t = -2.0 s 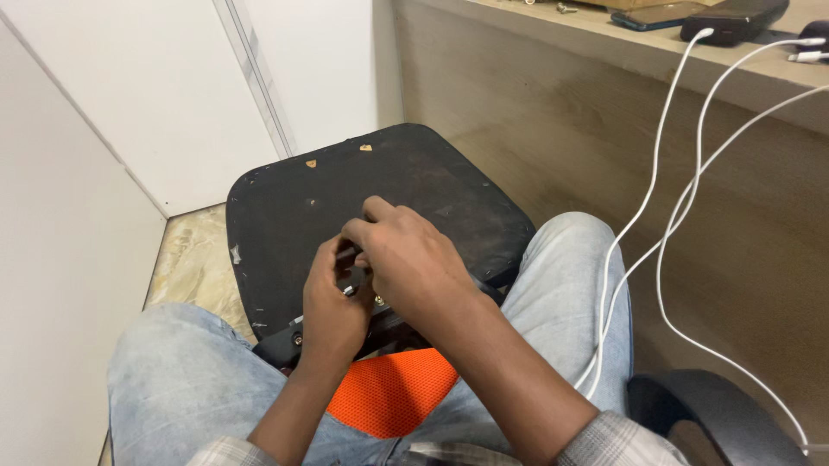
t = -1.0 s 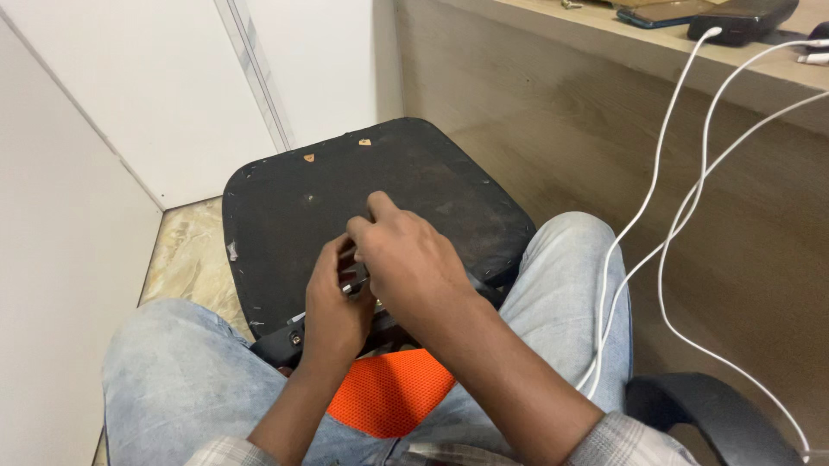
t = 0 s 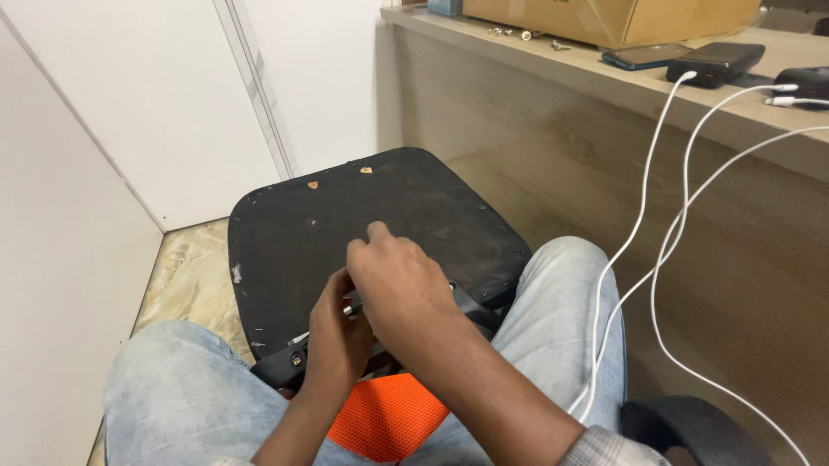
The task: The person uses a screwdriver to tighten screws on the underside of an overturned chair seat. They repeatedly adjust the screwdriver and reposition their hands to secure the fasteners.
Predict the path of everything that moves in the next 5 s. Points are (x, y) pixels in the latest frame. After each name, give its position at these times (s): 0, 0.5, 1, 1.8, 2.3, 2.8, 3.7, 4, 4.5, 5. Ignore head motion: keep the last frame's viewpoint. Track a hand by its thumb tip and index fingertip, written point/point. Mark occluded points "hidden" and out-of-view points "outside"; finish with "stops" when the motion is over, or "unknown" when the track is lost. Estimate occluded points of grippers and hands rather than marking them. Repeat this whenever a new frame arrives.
screwdriver: (355, 287) (353, 287) (349, 286) (343, 285) (341, 287) (345, 285) (356, 273) (348, 277) (341, 274) (345, 282)
left hand: (374, 301)/(360, 270) (367, 295)/(360, 264) (367, 295)/(365, 264) (363, 289)/(352, 268) (360, 288)/(353, 271) (366, 293)/(351, 264) (367, 290)/(358, 266) (368, 298)/(357, 266) (368, 299)/(348, 260) (371, 295)/(343, 256)
right hand: (374, 289)/(372, 269) (377, 287)/(371, 269) (380, 300)/(363, 269) (367, 290)/(341, 264) (361, 294)/(329, 265) (371, 297)/(345, 268) (359, 288)/(365, 270) (371, 286)/(352, 272) (353, 282)/(351, 269) (363, 292)/(344, 268)

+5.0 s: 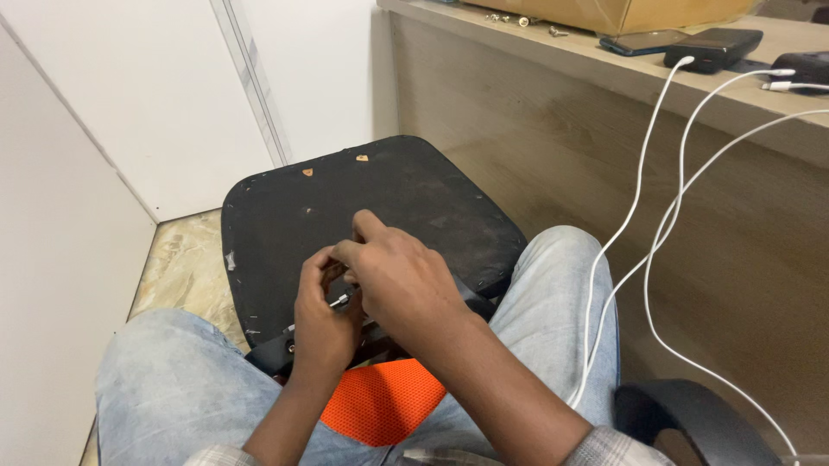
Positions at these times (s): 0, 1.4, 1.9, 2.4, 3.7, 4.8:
screwdriver: (343, 273) (344, 275) (341, 275) (349, 273) (345, 273) (369, 235)
left hand: (369, 286)/(342, 247) (362, 288)/(349, 256) (364, 288)/(350, 260) (364, 289)/(351, 258) (355, 283)/(354, 260) (372, 266)/(368, 256)
right hand: (362, 283)/(343, 259) (368, 285)/(348, 265) (369, 293)/(338, 262) (374, 287)/(349, 264) (371, 285)/(350, 263) (376, 255)/(350, 227)

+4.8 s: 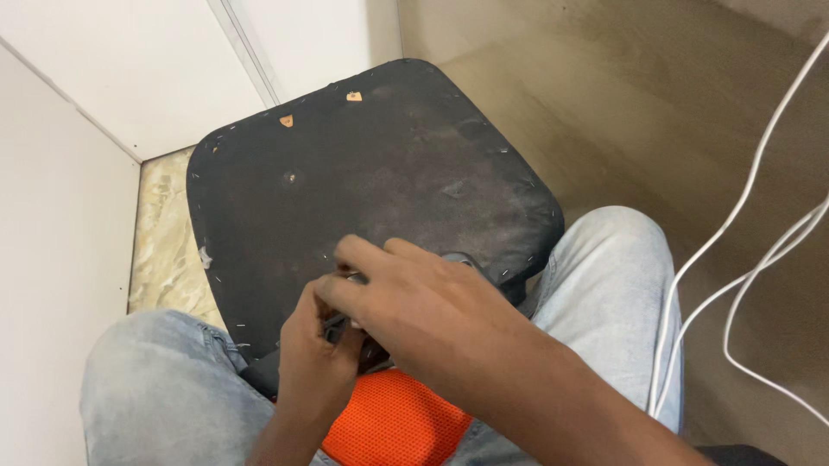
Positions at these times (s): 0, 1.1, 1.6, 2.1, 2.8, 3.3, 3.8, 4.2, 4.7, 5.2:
screwdriver: (354, 278) hidden hidden (326, 279) hidden hidden hidden hidden hidden hidden
left hand: (363, 308)/(356, 291) (360, 328)/(359, 321) (338, 321)/(339, 305) (342, 314)/(334, 294) (358, 319)/(342, 287) (362, 318)/(352, 308) (356, 322)/(358, 319) (371, 336)/(361, 316) (381, 346)/(353, 305) (369, 330)/(355, 303)
right hand: (364, 334)/(324, 293) (370, 318)/(361, 291) (355, 340)/(342, 320) (356, 331)/(331, 306) (362, 355)/(346, 311) (352, 350)/(329, 321) (366, 325)/(367, 292) (374, 346)/(352, 310) (367, 332)/(357, 300) (356, 334)/(351, 294)

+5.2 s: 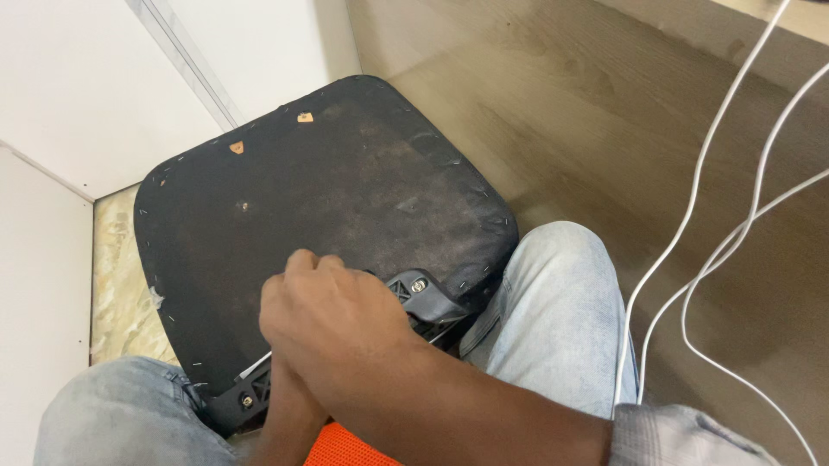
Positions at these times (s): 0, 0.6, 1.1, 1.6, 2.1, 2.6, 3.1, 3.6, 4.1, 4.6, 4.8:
left hand: (351, 339)/(335, 314) (347, 317)/(335, 307) (341, 310)/(335, 309) (345, 334)/(336, 303) (336, 340)/(332, 339) (341, 340)/(339, 337) (336, 334)/(334, 327) (331, 328)/(331, 321) (325, 326)/(327, 320) (313, 319)/(318, 312) (328, 307)/(325, 300)
right hand: (323, 348)/(315, 308) (313, 346)/(305, 308) (293, 339)/(305, 300) (326, 372)/(291, 323) (314, 344)/(296, 293) (306, 343)/(304, 316) (320, 365)/(303, 301) (313, 353)/(308, 321) (290, 341)/(314, 315) (283, 345)/(296, 316) (247, 348)/(285, 319)

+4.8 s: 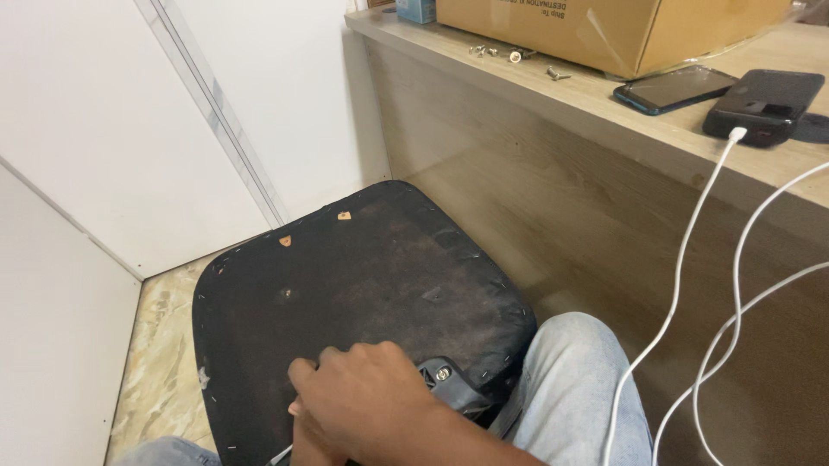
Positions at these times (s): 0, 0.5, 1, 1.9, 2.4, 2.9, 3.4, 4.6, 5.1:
left hand: (355, 384)/(351, 377) (339, 395)/(338, 382) (344, 386)/(339, 379) (352, 397)/(355, 396) (366, 400)/(361, 383) (355, 399)/(354, 385) (359, 401)/(355, 382) (368, 375)/(343, 358) (373, 387)/(361, 370)
right hand: (298, 418)/(330, 393) (308, 407)/(324, 386) (303, 389)/(321, 385) (327, 416)/(325, 386) (320, 431)/(269, 391) (334, 421)/(328, 395) (322, 394)/(339, 383) (289, 311)/(295, 368) (292, 312)/(303, 372)

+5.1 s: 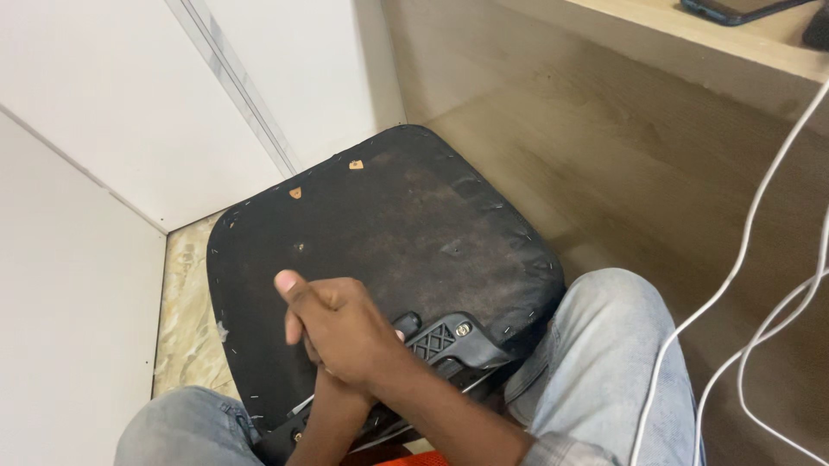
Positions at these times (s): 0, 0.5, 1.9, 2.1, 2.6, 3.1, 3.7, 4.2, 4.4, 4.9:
left hand: (385, 348)/(372, 330) (354, 323)/(365, 312) (371, 334)/(364, 319) (373, 335)/(369, 318) (374, 335)/(371, 321) (343, 318)/(365, 319) (366, 329)/(370, 322) (380, 325)/(378, 319) (372, 321)/(375, 314) (349, 326)/(355, 320)
right hand: (285, 275)/(302, 339) (253, 312)/(275, 367) (294, 265)/(291, 310) (264, 314)/(284, 365) (244, 333)/(261, 373) (261, 335)/(280, 373) (246, 304)/(257, 348) (289, 287)/(294, 330) (256, 320)/(281, 367) (235, 341)/(266, 383)

